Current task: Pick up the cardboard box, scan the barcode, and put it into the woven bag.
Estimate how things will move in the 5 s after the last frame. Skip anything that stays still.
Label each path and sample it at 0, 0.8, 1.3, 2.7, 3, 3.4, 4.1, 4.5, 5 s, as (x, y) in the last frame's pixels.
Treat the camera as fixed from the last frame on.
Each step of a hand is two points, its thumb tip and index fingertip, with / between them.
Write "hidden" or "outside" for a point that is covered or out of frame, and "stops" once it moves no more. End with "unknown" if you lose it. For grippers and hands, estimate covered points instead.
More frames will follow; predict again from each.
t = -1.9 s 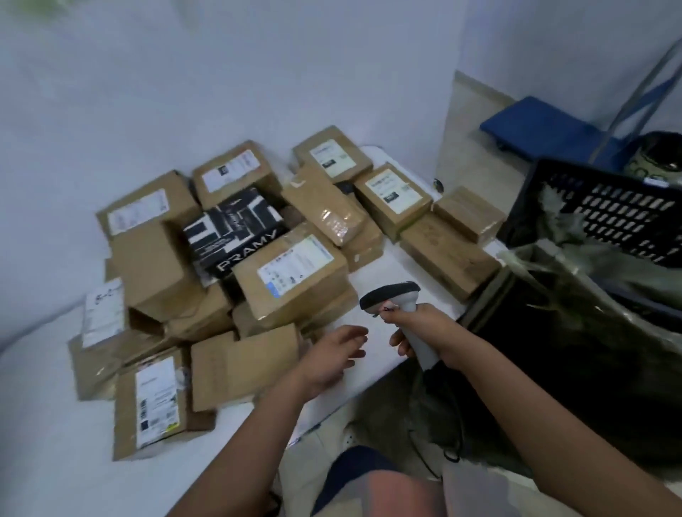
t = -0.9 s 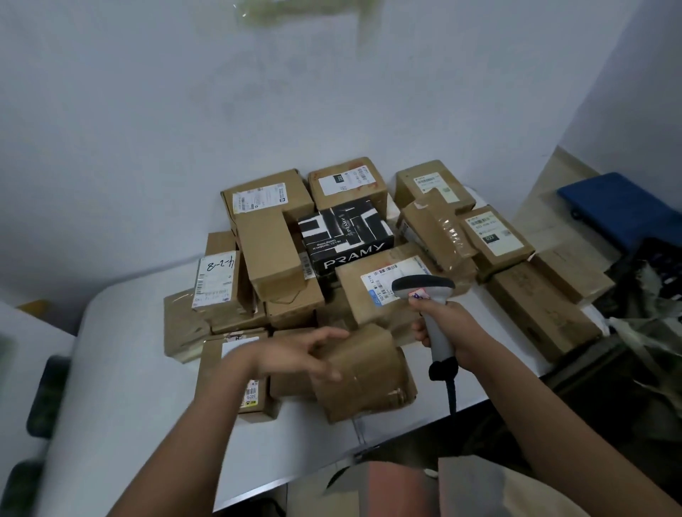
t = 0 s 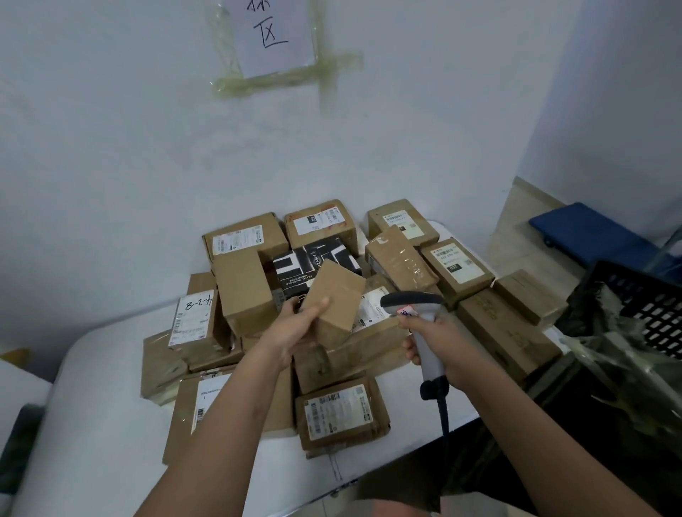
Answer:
gray and black barcode scanner: (421, 325) (432, 317) (433, 314) (431, 284) (430, 299) (432, 299) (471, 309) (651, 447) outside
cardboard box marked 3-1-4: (334, 300) (339, 301) (349, 291) (356, 303) (349, 284) (355, 286) (369, 279) (540, 373) (567, 515)
left hand: (327, 297)/(303, 300) (342, 324)/(316, 281) (335, 324)/(338, 270) (337, 325)/(328, 270) (341, 313)/(319, 263) (354, 311)/(326, 260) (361, 308)/(331, 258) (514, 364)/(488, 331) (560, 494)/(540, 506)
right hand: (398, 319)/(399, 329) (410, 307)/(412, 321) (409, 302)/(411, 315) (404, 280)/(412, 295) (402, 296)/(405, 306) (406, 297)/(408, 304) (446, 303)/(448, 311) (617, 426)/(618, 444) outside

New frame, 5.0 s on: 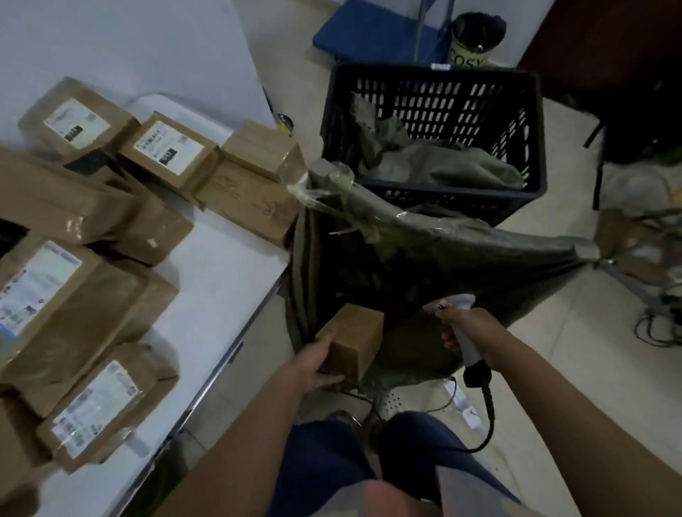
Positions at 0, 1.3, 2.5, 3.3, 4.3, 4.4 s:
gray and black barcode scanner: (459, 321) (201, 294) (140, 356) (98, 372) (122, 358) (135, 352)
flat taped cardboard box with white label: (104, 406) (104, 406) (147, 377) (156, 374) (146, 379) (148, 374)
left hand: (341, 329)/(338, 343) (173, 327)/(186, 314) (120, 405)/(95, 388) (145, 406)/(136, 399) (134, 405)/(89, 390) (149, 403)/(105, 370)
right hand: (437, 311)/(442, 322) (172, 306)/(187, 309) (110, 371)/(140, 375) (65, 392)/(102, 392) (87, 376)/(123, 378) (103, 370)/(134, 371)

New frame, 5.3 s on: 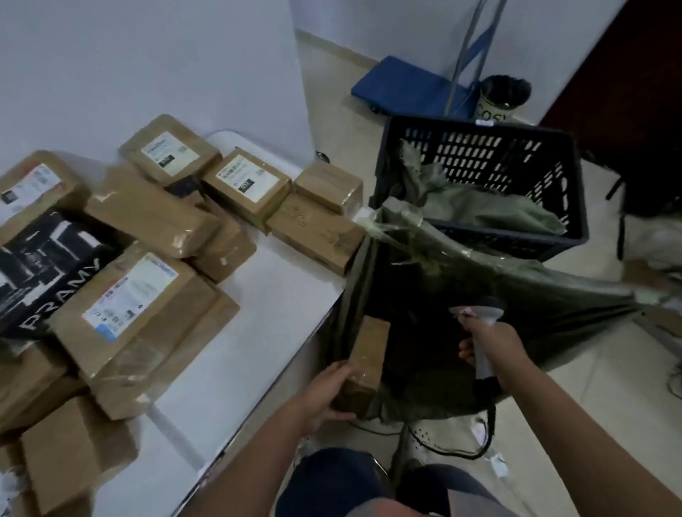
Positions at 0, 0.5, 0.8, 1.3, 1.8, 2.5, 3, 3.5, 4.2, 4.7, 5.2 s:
gray and black barcode scanner: (481, 329) (535, 341) (542, 346) (527, 344) (359, 318) (136, 390) (182, 382) (268, 361) (309, 331) (309, 331) (321, 322)
flat taped cardboard box with white label: (363, 366) (434, 356) (463, 333) hidden hidden hidden hidden hidden hidden hidden hidden
small cardboard box with blue-marked label: (75, 452) (75, 452) (75, 452) (75, 452) (75, 452) (72, 432) (61, 447) (193, 419) (246, 346) (249, 349) (261, 335)
left hand: (360, 366)/(358, 366) (433, 341)/(424, 354) (466, 342)/(460, 351) (428, 363)/(422, 363) (319, 366)/(327, 364) (108, 435)/(78, 410) (108, 455)/(46, 441) (228, 450)/(199, 412) (235, 366)/(226, 320) (251, 383)/(217, 331) (256, 366)/(239, 344)
right hand: (460, 316)/(463, 332) (512, 330)/(516, 344) (523, 335)/(526, 352) (506, 333)/(508, 347) (335, 316)/(344, 333) (105, 406)/(125, 407) (157, 397)/(173, 406) (243, 373)/(254, 379) (283, 337)/(293, 343) (285, 334)/(293, 341) (297, 326)/(305, 334)

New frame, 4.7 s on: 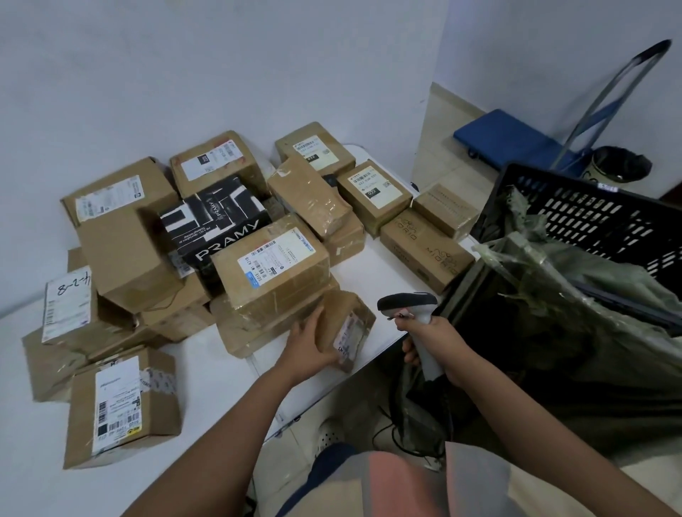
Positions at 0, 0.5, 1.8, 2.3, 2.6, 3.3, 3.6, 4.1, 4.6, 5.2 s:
gray and black barcode scanner: (417, 324) (429, 320) (418, 314) (456, 315) (491, 341) (603, 404) (636, 427) (608, 407) (403, 302) (240, 304)
small cardboard box with blue-marked label: (344, 329) (360, 318) (355, 317) (376, 327) (407, 353) (522, 368) (531, 362) hidden hidden hidden
left hand: (344, 358)/(322, 305) (353, 344)/(337, 322) (337, 324)/(333, 310) (353, 312)/(354, 304) (398, 318)/(405, 310) (482, 344)/(477, 350) (497, 352)/(483, 358) (488, 372)/(481, 374) (350, 328)/(357, 324) (150, 370)/(118, 364)
right hand: (395, 321)/(398, 330) (408, 317)/(410, 327) (400, 321)/(401, 328) (435, 310)/(438, 325) (472, 334)/(470, 347) (580, 387)/(577, 400) (613, 408)/(615, 423) (589, 392)/(585, 402) (381, 303)/(385, 316) (216, 313)/(231, 326)

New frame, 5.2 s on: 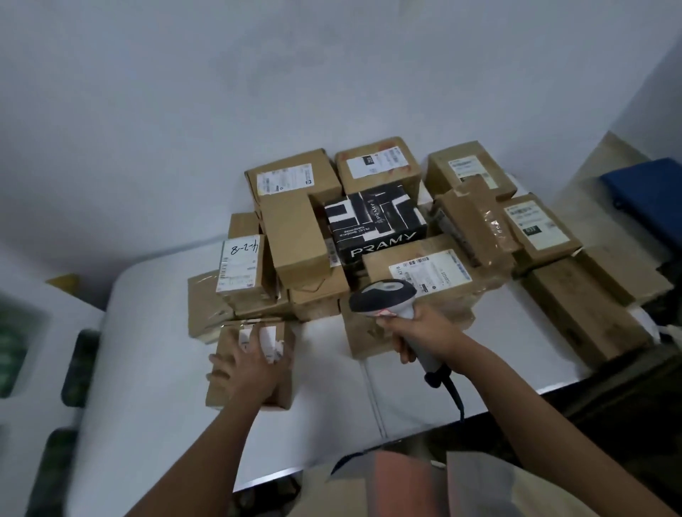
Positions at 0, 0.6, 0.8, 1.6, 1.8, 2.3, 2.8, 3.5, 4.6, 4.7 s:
gray and black barcode scanner: (402, 318) (453, 351) (493, 375) (617, 391) (614, 383) (571, 362) (578, 373) (599, 365) (585, 355) (585, 355)
cardboard box with yellow-cornered white label: (252, 365) (295, 401) (334, 428) (497, 371) (499, 375) (494, 374) (504, 358) stops
left hand: (284, 346)/(258, 330) (332, 385)/(298, 356) (370, 414)/(334, 376) (510, 404)/(538, 373) (500, 414)/(487, 341) (471, 400)/(448, 348) (499, 396)/(464, 349) (501, 389)/(465, 345) (495, 388)/(462, 345) (495, 389)/(463, 345)
right hand: (377, 320)/(388, 336) (429, 351)/(438, 369) (469, 376)/(480, 397) (586, 382)/(586, 390) (585, 374)/(583, 384) (548, 369)/(550, 376) (547, 366)/(550, 382) (575, 374)/(580, 381) (612, 387)/(598, 370) (614, 388)/(600, 371)

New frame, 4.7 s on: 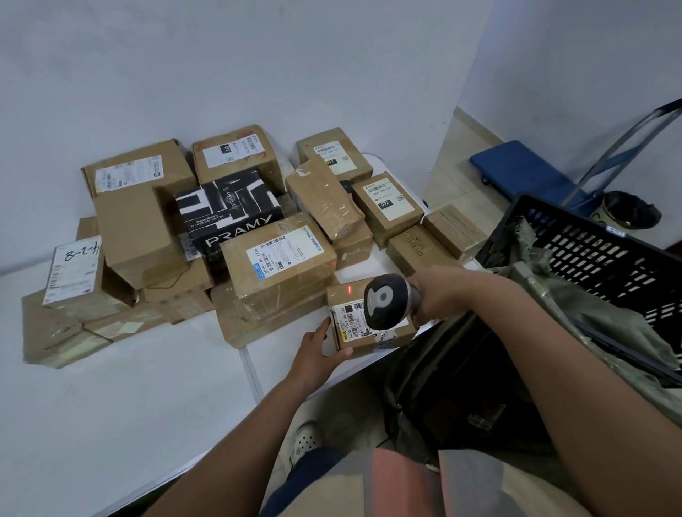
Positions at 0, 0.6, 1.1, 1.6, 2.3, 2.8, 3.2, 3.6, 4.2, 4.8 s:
gray and black barcode scanner: (396, 300) (392, 304) (397, 297) (427, 320) (544, 419) (585, 473) (583, 478) (545, 426) (389, 303) (347, 258)
cardboard box with yellow-cornered white label: (368, 317) (367, 315) (366, 318) (363, 318) (422, 397) (460, 437) (455, 401) (455, 401) hidden hidden
left hand: (352, 347)/(328, 315) (352, 347)/(328, 315) (353, 344)/(329, 316) (355, 318)/(337, 306) (418, 374)/(414, 385) (482, 409)/(467, 429) (468, 386)/(459, 399) (454, 399)/(449, 404) (305, 290)/(317, 283) (258, 272)/(245, 272)
right hand: (417, 322)/(407, 310) (417, 319)/(408, 311) (415, 320)/(410, 304) (405, 331)/(406, 329) (533, 395)/(527, 400) (571, 448)/(567, 454) (567, 454)/(563, 458) (527, 406)/(523, 411) (368, 300)/(368, 304) (321, 252)/(328, 259)

